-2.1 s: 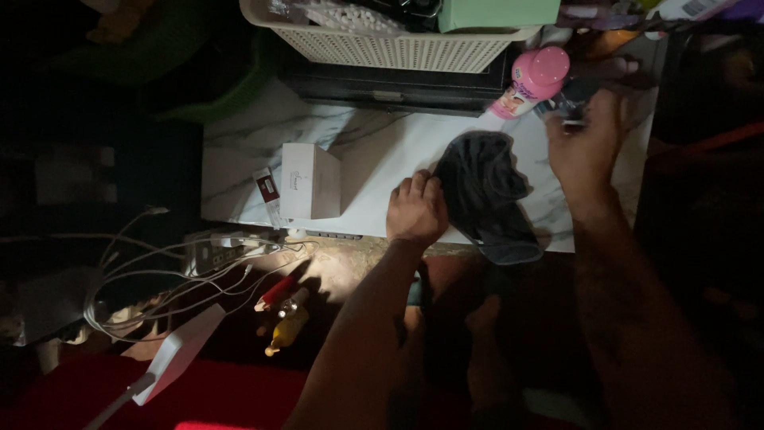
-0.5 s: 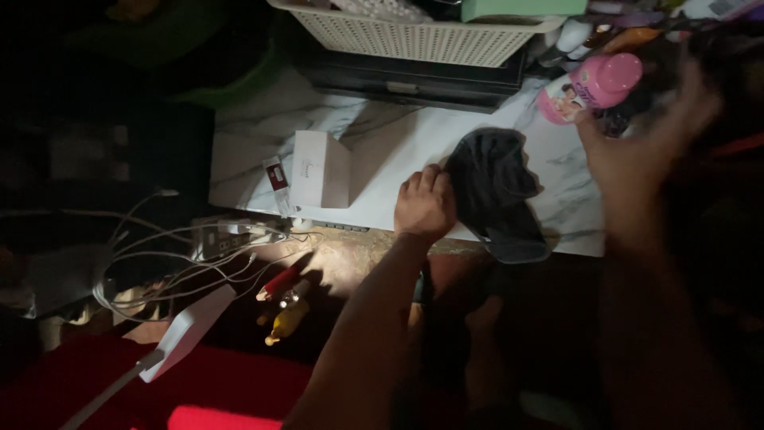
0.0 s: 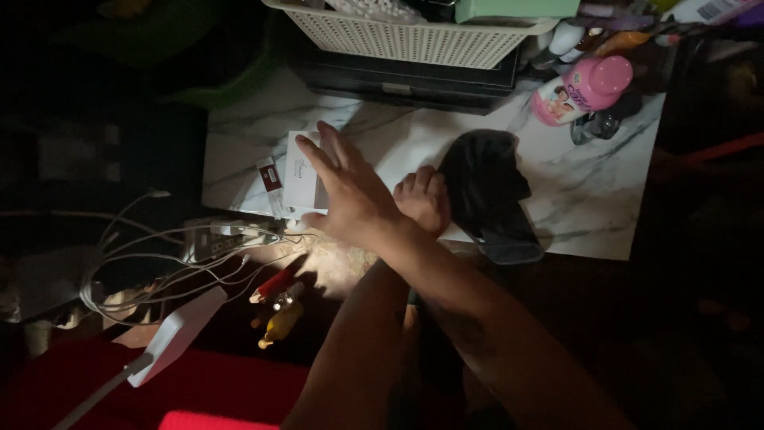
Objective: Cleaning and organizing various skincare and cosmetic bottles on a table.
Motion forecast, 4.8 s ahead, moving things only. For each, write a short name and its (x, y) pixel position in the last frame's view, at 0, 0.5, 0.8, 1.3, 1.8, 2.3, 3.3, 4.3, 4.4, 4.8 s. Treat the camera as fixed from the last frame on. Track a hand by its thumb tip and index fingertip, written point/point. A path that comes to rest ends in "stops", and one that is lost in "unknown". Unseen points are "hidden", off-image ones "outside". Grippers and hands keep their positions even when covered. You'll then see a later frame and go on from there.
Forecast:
white cardboard box: (306, 174) (462, 164) (572, 163) (562, 131) (553, 105) (557, 98) (535, 88) stops
pink bottle: (581, 91) (581, 91) (581, 91) (581, 91) (581, 91) (581, 91) (581, 91) (609, 94) (608, 103) (583, 100)
small dark glass bottle: (596, 125) (596, 125) hidden hidden hidden hidden (638, 101) (623, 90) (621, 89) (615, 84)
right hand: (303, 223)/(303, 133) (457, 214)/(494, 138) (572, 211)/(591, 139) (569, 186)/(594, 132) (556, 140)/(589, 112) (553, 139)/(591, 110) (614, 114)/(635, 90) (622, 110)/(638, 77) (631, 117)/(645, 85) (689, 117)/(697, 89)

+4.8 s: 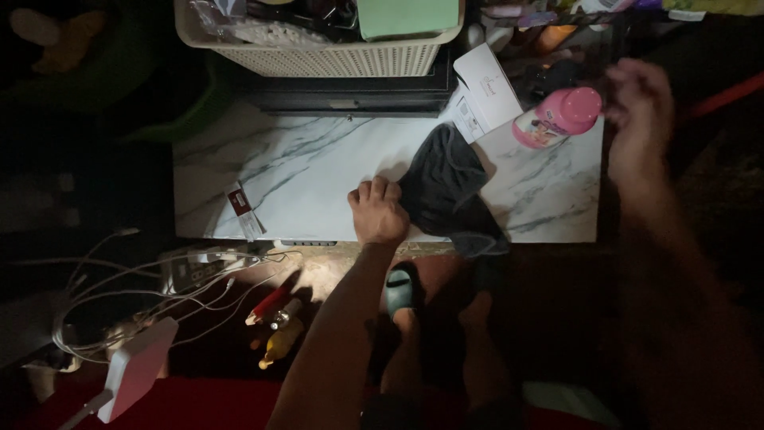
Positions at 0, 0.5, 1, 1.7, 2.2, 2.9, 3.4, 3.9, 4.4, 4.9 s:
dark gray cloth: (450, 189) (450, 189) (450, 189) (439, 177) (391, 196) (281, 203) (383, 203) (417, 198) stops
small red and clear packet: (243, 210) (243, 210) (243, 210) (243, 210) (243, 210) (243, 210) (233, 226) (243, 228) (239, 226) (242, 234)
left hand: (394, 200)/(396, 189) (394, 197)/(397, 188) (395, 199)/(397, 187) (390, 201)/(389, 186) (273, 251)/(276, 243) (242, 296)/(248, 299) (221, 246)/(187, 248) (266, 246)/(236, 224) (248, 271)/(237, 276) (248, 252)/(242, 238)
right hand: (609, 97)/(612, 70) (619, 57)/(578, 52) (579, 131)/(583, 106) (413, 209)/(419, 167) (371, 227)/(377, 181) (268, 237)/(255, 193) (373, 241)/(365, 196) (405, 233)/(406, 187) (409, 231)/(409, 187) (410, 229)/(411, 182)

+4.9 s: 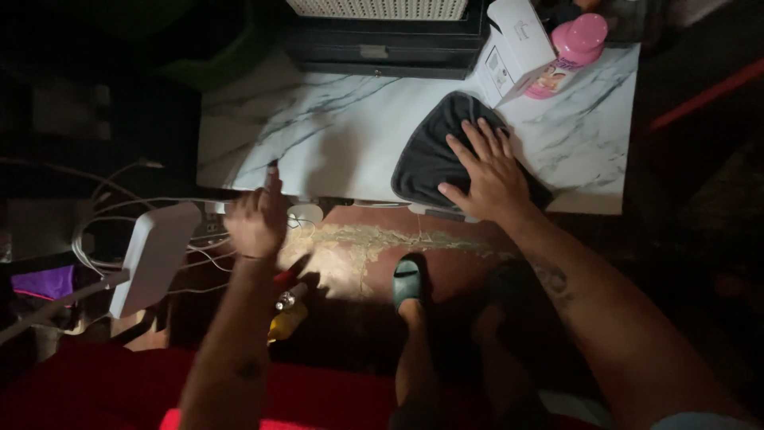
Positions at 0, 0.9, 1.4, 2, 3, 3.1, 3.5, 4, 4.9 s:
dark gray cloth: (457, 155) (471, 153) (471, 153) (471, 153) (471, 153) (471, 153) (471, 153) (478, 158) (313, 148)
small red and clear packet: (273, 174) (608, 137) (651, 38) (599, 55) hidden hidden hidden hidden hidden
left hand: (278, 187)/(274, 172) (544, 151)/(542, 139) (523, 138)/(514, 139) (519, 137)/(509, 138) (491, 139)/(487, 138) (486, 140)/(485, 140) (467, 138)/(476, 134) (510, 183)/(497, 139) (338, 162)/(300, 130)
right hand: (443, 185)/(452, 136) (668, 134)/(664, 130) (703, 26)/(695, 21) (658, 41)/(653, 34) (506, 171)/(508, 152) (497, 176)/(500, 154) (496, 166)/(499, 157) outside (534, 183)/(542, 160)

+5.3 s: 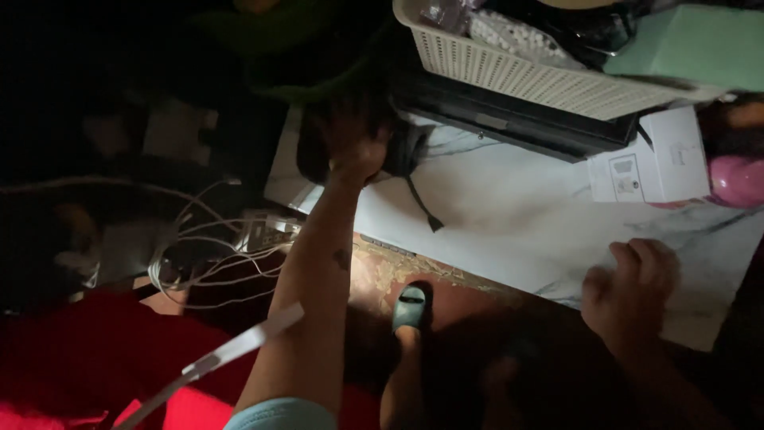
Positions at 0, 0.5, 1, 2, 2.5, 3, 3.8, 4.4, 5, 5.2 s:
dark gray cloth: (364, 141) (367, 127) (339, 159) (420, 190) (461, 222) (425, 230) (409, 229) (403, 231) (531, 269) (486, 257)
left hand: (388, 126)/(364, 92) (396, 102)/(366, 71) (364, 155)/(331, 120) (465, 205)/(428, 165) (475, 239)/(436, 212) (414, 247)/(382, 242) (412, 247)/(373, 241) (405, 243)/(367, 244) (527, 276)/(504, 264) (473, 265)/(483, 253)
right hand: (601, 268)/(616, 247) (605, 271)/(618, 251) (602, 272)/(617, 247) (611, 267)/(625, 247) (624, 264)/(637, 248) (620, 262)/(636, 243) (627, 263)/(641, 243) (632, 265)/(639, 245) stops

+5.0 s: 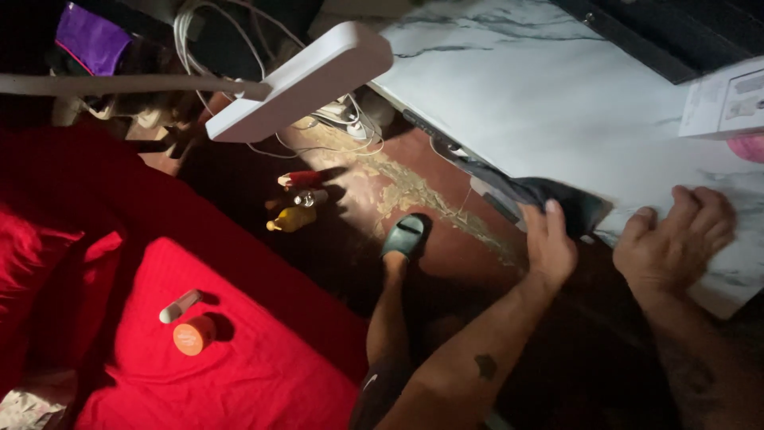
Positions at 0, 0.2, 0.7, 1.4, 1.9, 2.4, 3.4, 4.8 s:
dark gray cloth: (549, 203) (507, 180) (419, 137) (426, 139) (423, 127) (413, 128) (427, 137) (447, 150)
left hand: (549, 201)/(527, 188) (496, 177)/(508, 172) (425, 143)/(425, 129) (418, 128)/(415, 123) (393, 103)/(397, 95) (403, 112)/(403, 104) (448, 157)/(440, 146) (461, 168)/(458, 165)

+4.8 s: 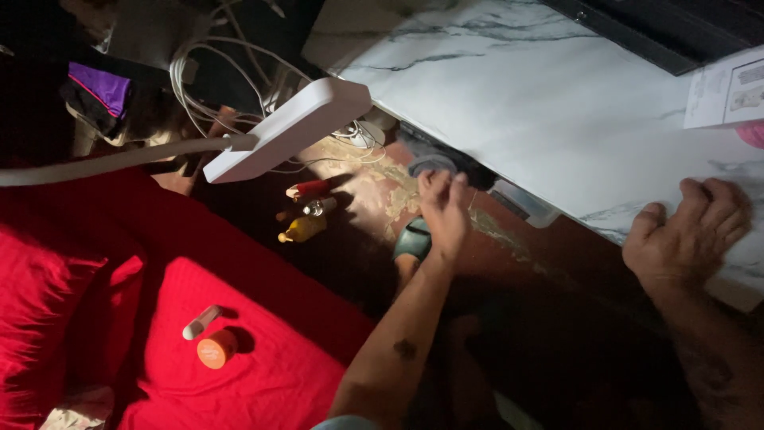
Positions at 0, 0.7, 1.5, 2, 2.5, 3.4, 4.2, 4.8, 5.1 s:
dark gray cloth: (444, 161) (427, 92) (602, 191) (615, 324) (641, 232) (584, 112) (703, 227) (609, 133) (590, 133)
left hand: (460, 178)/(456, 175) (458, 113)/(426, 74) (639, 253)/(654, 198) (627, 362)/(662, 334) (582, 281)/(624, 246) (517, 76)/(514, 36) (522, 78)/(519, 37) stops
right hand: (666, 220)/(683, 196) (655, 218)/(683, 203) (686, 234)/(728, 213) (672, 324)/(656, 307) (639, 239)/(665, 226) (551, 99)/(628, 63) (670, 215)/(746, 217) (560, 100)/(633, 89) (581, 125)/(587, 119)

